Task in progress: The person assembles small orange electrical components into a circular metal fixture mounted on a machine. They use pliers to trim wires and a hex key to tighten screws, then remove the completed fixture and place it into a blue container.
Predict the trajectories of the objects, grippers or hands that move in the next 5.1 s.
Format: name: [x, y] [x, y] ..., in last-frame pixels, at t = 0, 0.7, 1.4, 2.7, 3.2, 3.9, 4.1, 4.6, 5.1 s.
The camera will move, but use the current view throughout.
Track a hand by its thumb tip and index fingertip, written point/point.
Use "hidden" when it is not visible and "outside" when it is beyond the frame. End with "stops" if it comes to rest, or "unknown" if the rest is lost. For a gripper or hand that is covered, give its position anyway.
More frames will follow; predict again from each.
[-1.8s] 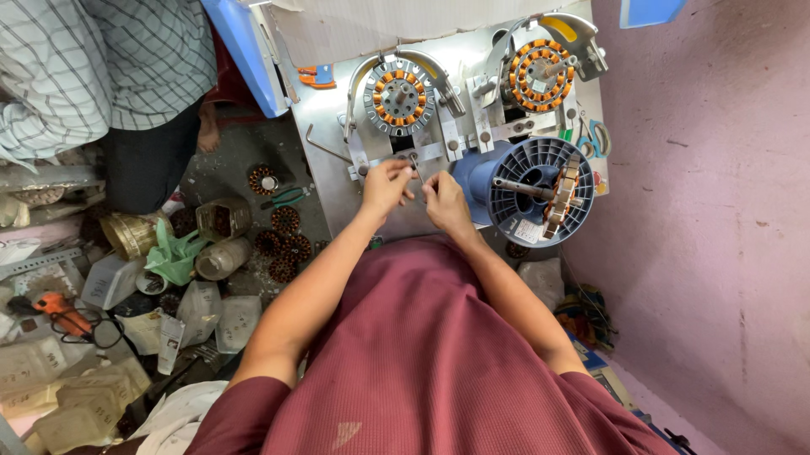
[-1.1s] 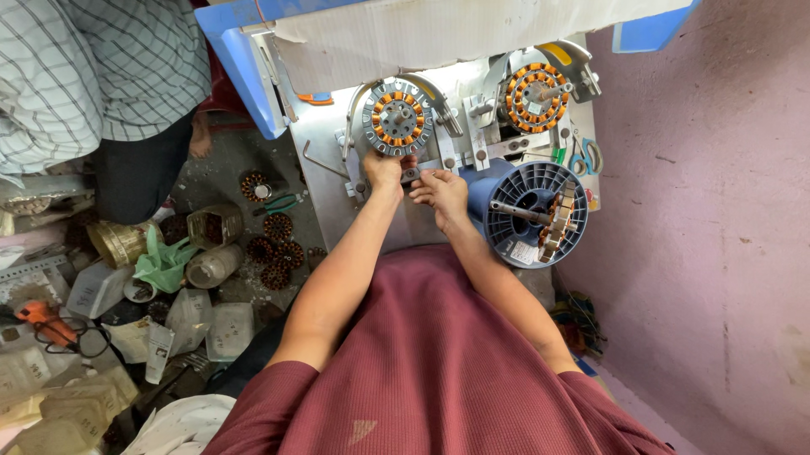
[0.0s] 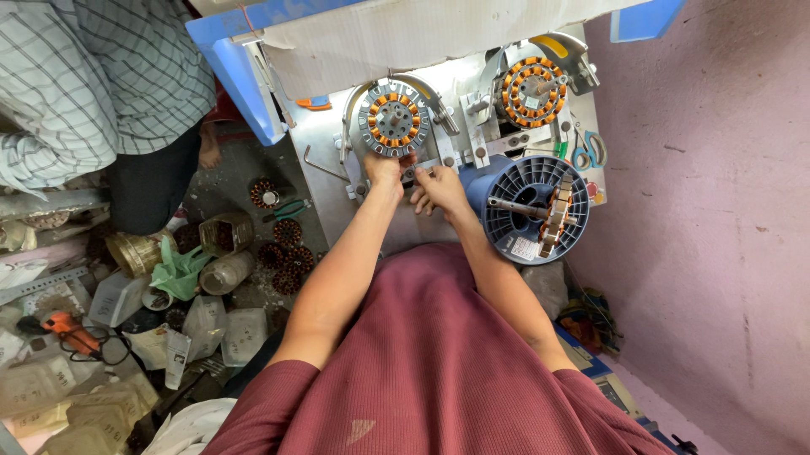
small silver hex key: [415, 166] [416, 164] [419, 196] [413, 205] stops
left hand: [399, 143]/[401, 140] [399, 143]/[396, 139] [406, 172]/[353, 146] [425, 139]/[351, 107] [424, 140]/[351, 107] [423, 140]/[350, 107] [423, 139]/[349, 106] [426, 133]/[346, 105] [371, 233]/[346, 218]
right hand: [418, 169]/[417, 183] [423, 166]/[419, 179] [427, 201]/[432, 206] [398, 129]/[407, 121] [396, 130]/[402, 123] [395, 129]/[401, 122] [394, 132]/[403, 122] [400, 146]/[396, 133] [360, 84]/[377, 53]

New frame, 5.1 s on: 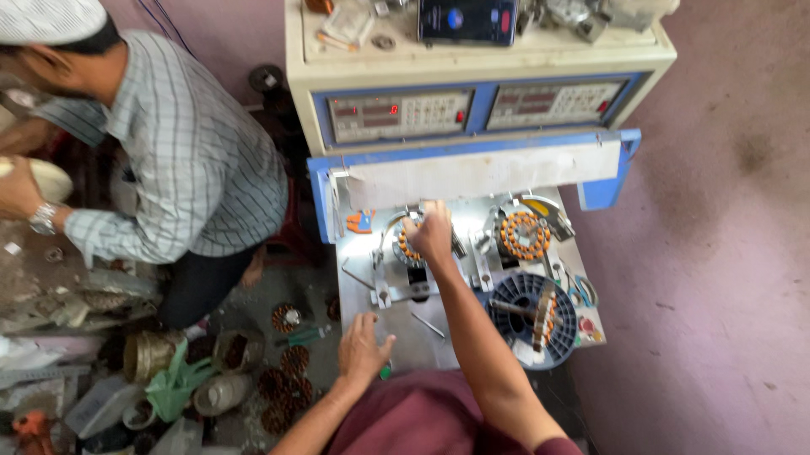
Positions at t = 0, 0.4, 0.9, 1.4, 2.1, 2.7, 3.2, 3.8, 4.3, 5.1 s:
left hand: [393, 335]/[374, 318] [377, 364]/[370, 352] [384, 363]/[373, 346] [383, 360]/[377, 353] [404, 325]/[400, 321] [457, 345]/[457, 343] [440, 345]/[442, 343] [382, 353]/[377, 341] [379, 360]/[372, 353] [374, 360]/[369, 353]
right hand: [405, 218]/[421, 200] [419, 215]/[418, 216] [429, 308]/[428, 307] [467, 330]/[464, 327] [464, 349]/[464, 345] [444, 277]/[434, 274] [456, 258]/[457, 260] [450, 228]/[449, 232] [436, 221]/[437, 223] [421, 228]/[426, 239]

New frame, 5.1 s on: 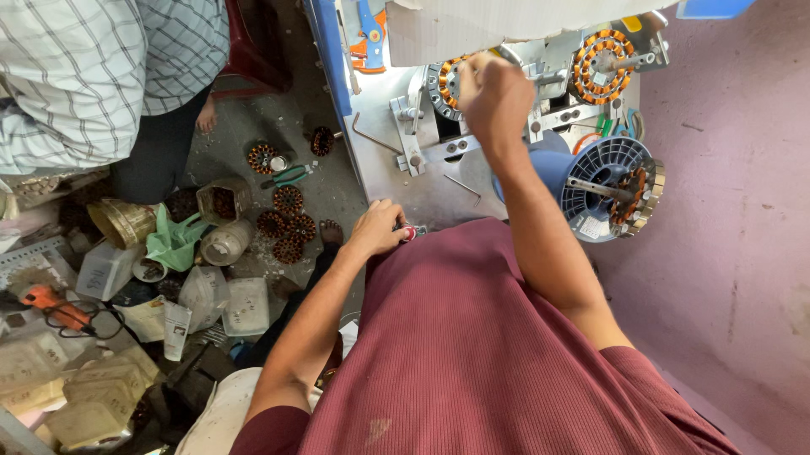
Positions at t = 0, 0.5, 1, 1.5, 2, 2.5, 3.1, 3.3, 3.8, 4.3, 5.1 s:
small silver hex key: [463, 185] [463, 185] [463, 185] [463, 185] [463, 185] [458, 171] [459, 133] [462, 130] [463, 130] [460, 132] [450, 135]
copper-wound stator with silver slotted rim: [456, 86] [456, 86] [456, 86] [456, 86] [456, 86] [456, 86] [436, 77] [435, 78] [434, 78] [436, 77] [442, 82]
left hand: [408, 235]/[400, 227] [407, 232]/[400, 220] [406, 229]/[400, 217] [403, 231]/[397, 219] [427, 214]/[418, 205] [459, 153]/[454, 141] [441, 108]/[437, 103] [440, 109]/[434, 102] [432, 104]/[428, 100] [440, 105]/[435, 101] [444, 106]/[446, 106]
right hand: [468, 72]/[475, 90] [484, 81]/[484, 84] [469, 89]/[473, 94] [464, 82]/[470, 94] [461, 164]/[464, 159] [471, 177]/[476, 176] [469, 146]/[472, 138] [470, 143]/[473, 136] [478, 133]/[476, 127] [476, 142]/[478, 144] [473, 139]/[464, 151]

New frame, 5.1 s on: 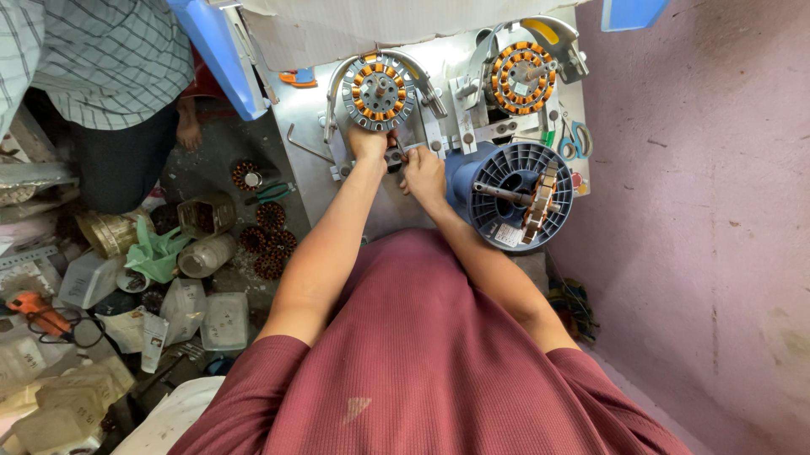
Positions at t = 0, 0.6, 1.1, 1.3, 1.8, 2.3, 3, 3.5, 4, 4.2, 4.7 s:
small silver hex key: [404, 148] [362, 226] [402, 207] stops
blue plastic spool: [513, 193] [513, 193] [529, 194] [535, 197] [568, 205] stops
copper-wound stator with long shaft and brownish rim: [540, 202] [540, 202] [540, 202] [548, 205] [559, 215] [576, 204] [566, 199] [588, 232] stops
copper-wound stator with silver slotted rim: [378, 94] [440, 92] stops
left hand: [387, 118]/[389, 118] [365, 194]/[361, 186] [533, 248]/[537, 162] [551, 267]/[571, 161] [560, 256]/[571, 178] [561, 242]/[582, 180] [500, 228]/[510, 158] [507, 230]/[493, 162] [596, 265]/[615, 234] [644, 336]/[669, 325] [411, 223]/[409, 220]
right hand: [413, 150]/[406, 162] [475, 246]/[471, 241] [556, 198]/[572, 168] [562, 201]/[572, 169] [587, 161]/[577, 151] [637, 188]/[635, 188] outside outside [718, 426]/[733, 418] [732, 443]/[756, 436] [583, 328]/[587, 316]

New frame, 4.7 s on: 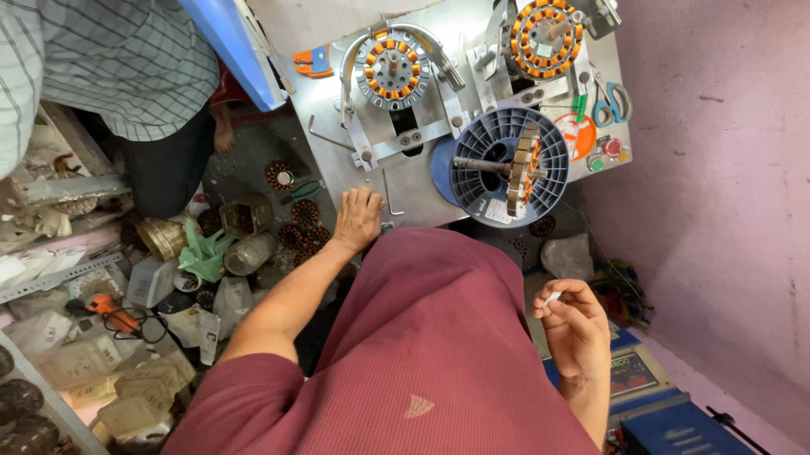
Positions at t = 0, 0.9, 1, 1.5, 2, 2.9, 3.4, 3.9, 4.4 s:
small white insulation strip: [552, 300] [476, 260] [480, 258] [503, 259] [581, 307] hidden hidden hidden hidden
left hand: [386, 199]/[382, 196] [372, 221]/[361, 207] [370, 220]/[374, 209] [361, 237]/[365, 210] [368, 238]/[372, 206] [349, 270]/[339, 259] [373, 235]/[369, 228] [353, 141]/[348, 125] [349, 51]/[343, 54]
right hand: [554, 299]/[557, 285] [472, 262]/[478, 254] [475, 260]/[482, 252] [501, 260]/[497, 249] [597, 307]/[591, 300] outside [511, 429]/[508, 402] [506, 409]/[503, 389] [528, 365]/[522, 354]

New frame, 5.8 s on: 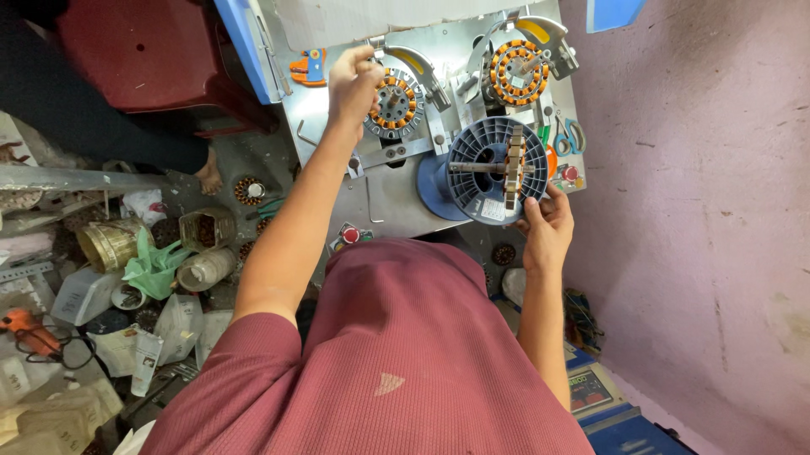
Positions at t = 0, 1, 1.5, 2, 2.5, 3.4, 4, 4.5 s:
copper-wound stator with silver slotted rim: [392, 104] [392, 104] [392, 104] [392, 104] [392, 104] [391, 108] [386, 107] [371, 118]
left hand: [378, 71]/[375, 53] [364, 50]/[375, 52] [365, 177]/[370, 178] [361, 119]/[362, 116] [412, 141]/[370, 102] [412, 137]/[347, 93] [413, 136]/[347, 92] [409, 129]/[339, 110]
right hand: [534, 195]/[547, 179] [368, 102]/[360, 94] [364, 215]/[352, 210] [425, 243]/[416, 203] [564, 228]/[559, 199] [494, 37]/[491, 5] unknown

